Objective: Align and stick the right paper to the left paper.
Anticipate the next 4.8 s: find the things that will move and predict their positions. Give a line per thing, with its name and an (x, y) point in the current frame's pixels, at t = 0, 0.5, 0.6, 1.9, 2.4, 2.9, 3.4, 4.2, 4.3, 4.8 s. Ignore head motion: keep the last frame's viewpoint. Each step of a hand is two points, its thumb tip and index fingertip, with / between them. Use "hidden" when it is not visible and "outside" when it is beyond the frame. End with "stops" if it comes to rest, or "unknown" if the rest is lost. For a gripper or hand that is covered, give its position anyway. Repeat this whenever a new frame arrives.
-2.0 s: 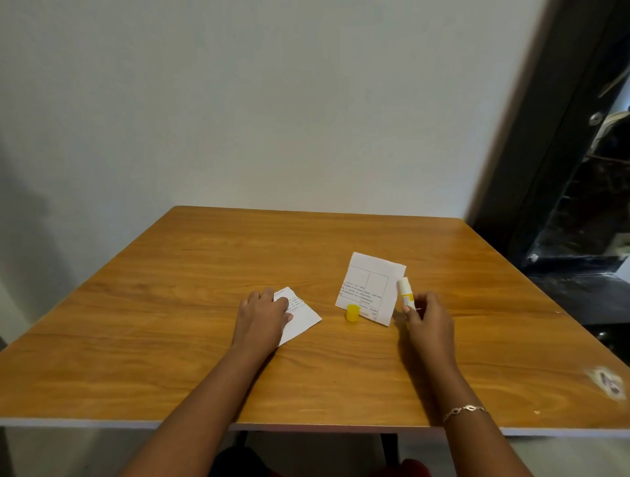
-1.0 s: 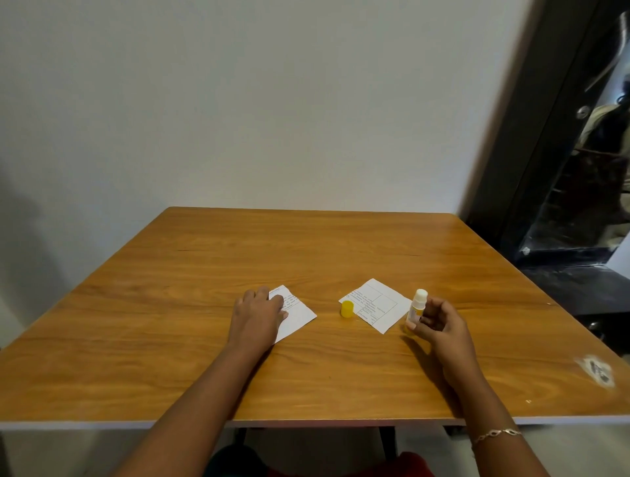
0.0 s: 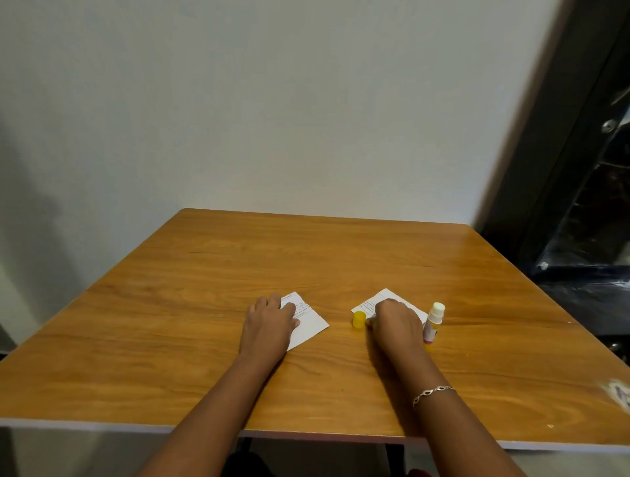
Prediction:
white paper square with printed table: (387, 305) (367, 285) (357, 278) (327, 341) (298, 330) (291, 320) (290, 314) (300, 328) (302, 314) (291, 326)
white paper square with printed text: (302, 320) (302, 320) (302, 320) (285, 318) (285, 288) (283, 282) (267, 276) (261, 325) (262, 320) (283, 287)
left hand: (290, 338)/(285, 330) (291, 302)/(288, 302) (289, 296)/(288, 296) (274, 314)/(259, 307) (264, 305)/(262, 289) (256, 302)/(259, 296) (252, 303)/(250, 299) (266, 303)/(267, 297) (265, 304)/(266, 299) (264, 300)/(272, 292)
right hand: (382, 313)/(384, 323) (382, 299)/(380, 303) (373, 282)/(370, 287) (349, 309)/(344, 305) (323, 303)/(319, 301) (322, 300)/(320, 299) (323, 304)/(324, 306) (327, 306)/(328, 306) (335, 302)/(336, 303) (315, 300)/(313, 298)

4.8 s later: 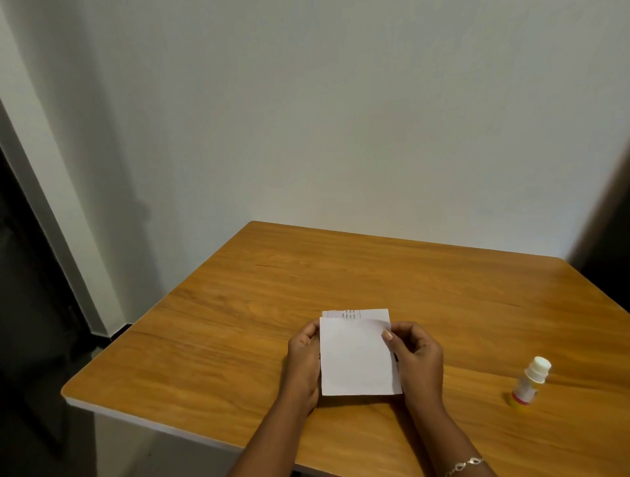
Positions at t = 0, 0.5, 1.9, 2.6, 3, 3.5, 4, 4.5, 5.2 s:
left hand: (332, 325)/(340, 318) (330, 325)/(340, 318) (329, 325)/(341, 317) (330, 325)/(342, 319) (323, 316)/(340, 314) (330, 321)/(339, 307) (326, 317)/(344, 310) (333, 323)/(339, 310) (332, 323)/(338, 314)
right hand: (385, 332)/(384, 331) (388, 328)/(386, 326) (387, 325)/(389, 314) (388, 325)/(386, 318) (387, 326)/(387, 322) (386, 325)/(385, 317) (382, 324)/(380, 312) (381, 323)/(379, 313) (383, 318)/(380, 320)

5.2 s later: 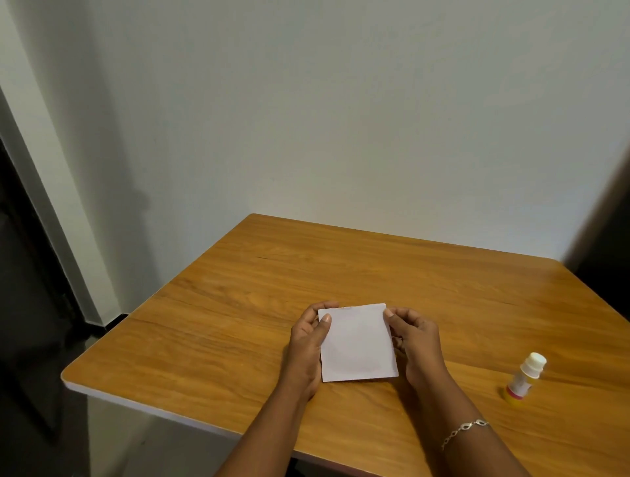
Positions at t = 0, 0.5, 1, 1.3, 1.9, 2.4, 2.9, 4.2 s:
white paper square with printed table: (356, 342) (357, 339) (373, 334) (366, 328) (366, 340) (360, 326) (362, 319) (361, 327)
left hand: (333, 316)/(340, 306) (330, 313)/(334, 312) (343, 298)/(341, 294) (339, 293)/(342, 293) (357, 290)/(358, 296) (339, 279)/(346, 282) (326, 278)/(332, 281) (353, 269)/(357, 273)
right hand: (385, 311)/(381, 313) (383, 308)/(383, 314) (406, 303)/(406, 308) (412, 300)/(414, 293) (362, 299)/(360, 300) (392, 308)/(389, 312) (396, 301)/(397, 306) (390, 318)/(390, 324)

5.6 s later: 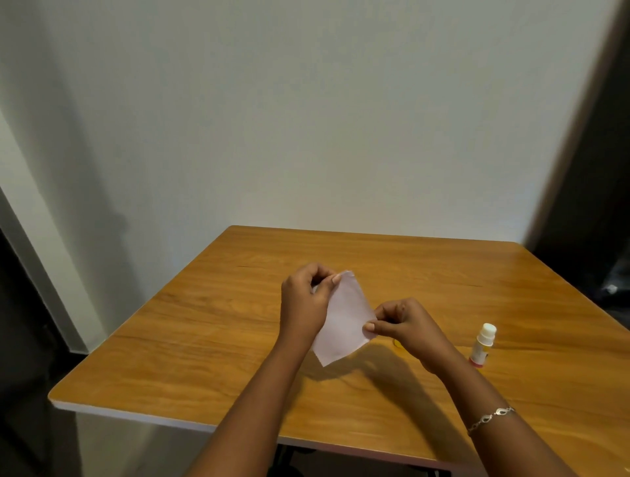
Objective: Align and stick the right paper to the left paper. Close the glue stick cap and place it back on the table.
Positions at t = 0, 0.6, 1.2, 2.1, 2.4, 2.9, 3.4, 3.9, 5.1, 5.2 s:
white paper square with printed table: (343, 320) (329, 317) (351, 313) (337, 311) (324, 325) (306, 324) (313, 331) (320, 336) (309, 337) (309, 337)
left hand: (335, 274)/(336, 283) (353, 312)/(355, 312) (348, 280)/(346, 289) (368, 333)/(359, 336) (330, 328)/(329, 320) (319, 339)/(321, 312) (319, 334)/(313, 309) (320, 331)/(309, 306) (436, 383)/(429, 331) (435, 380)/(426, 329)
right hand: (362, 324)/(368, 335) (356, 308)/(362, 318) (357, 323)/(380, 334) (362, 319)/(365, 304) (343, 325)/(346, 310) (318, 337)/(318, 318) (326, 343)/(331, 337) (334, 360)/(339, 342) (485, 373)/(491, 345) (465, 367)/(471, 339)

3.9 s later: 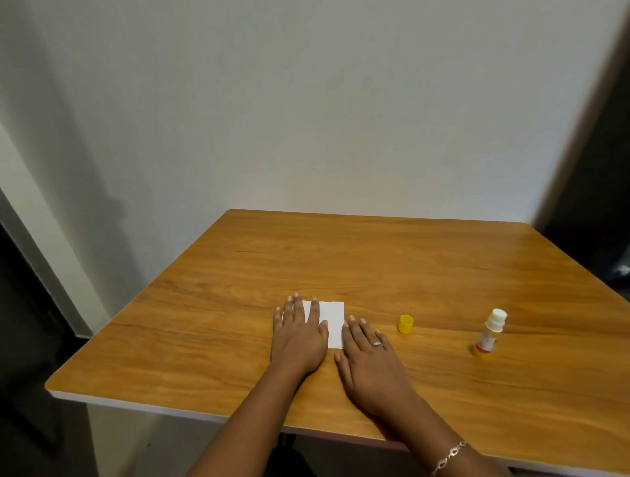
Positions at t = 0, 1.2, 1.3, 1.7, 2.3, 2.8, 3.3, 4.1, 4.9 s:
glue stick: (490, 332) (490, 332) (492, 332) (441, 320) (384, 321) (380, 322) stops
left hand: (323, 317)/(312, 292) (445, 370)/(437, 317) (443, 368)/(434, 315) (437, 345)/(421, 303) (398, 323)/(389, 316) (390, 321)/(384, 316) stops
right hand: (338, 348)/(343, 328) (496, 361)/(502, 332) (475, 354)/(481, 325) (424, 334)/(422, 321) (377, 353)/(369, 331) (373, 351)/(365, 327) (372, 354)/(367, 328) (371, 353)/(368, 321) (374, 349)/(367, 320)

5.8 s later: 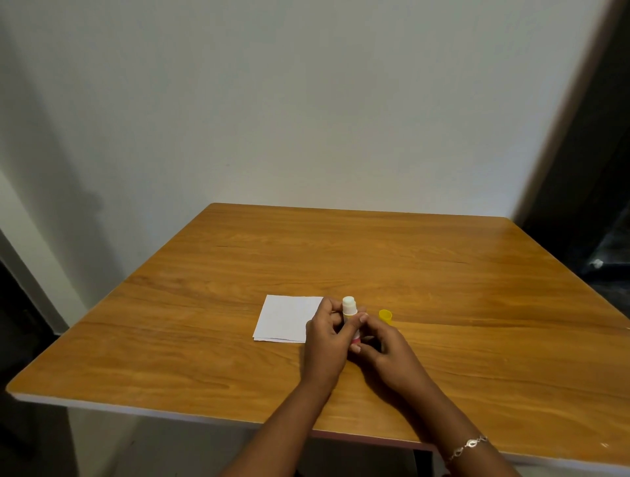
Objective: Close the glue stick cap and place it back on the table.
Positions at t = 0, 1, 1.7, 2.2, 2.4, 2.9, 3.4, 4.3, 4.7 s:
yellow glue stick cap: (385, 317) (385, 317) (385, 317) (385, 317) (385, 317) (385, 317) (385, 317) (382, 317) (367, 306)
left hand: (368, 313)/(356, 311) (369, 315)/(354, 314) (369, 316)/(352, 313) (369, 316)/(353, 315) (366, 314)/(351, 312) (368, 315)/(357, 312) (360, 310)/(350, 307) (360, 314)/(353, 298) (364, 315)/(354, 300)
right hand: (349, 344)/(342, 315) (344, 348)/(342, 315) (349, 346)/(343, 311) (346, 348)/(343, 313) (346, 344)/(342, 310) (349, 346)/(344, 312) (388, 335)/(388, 310) (375, 323)/(372, 301) (364, 313)/(365, 298)

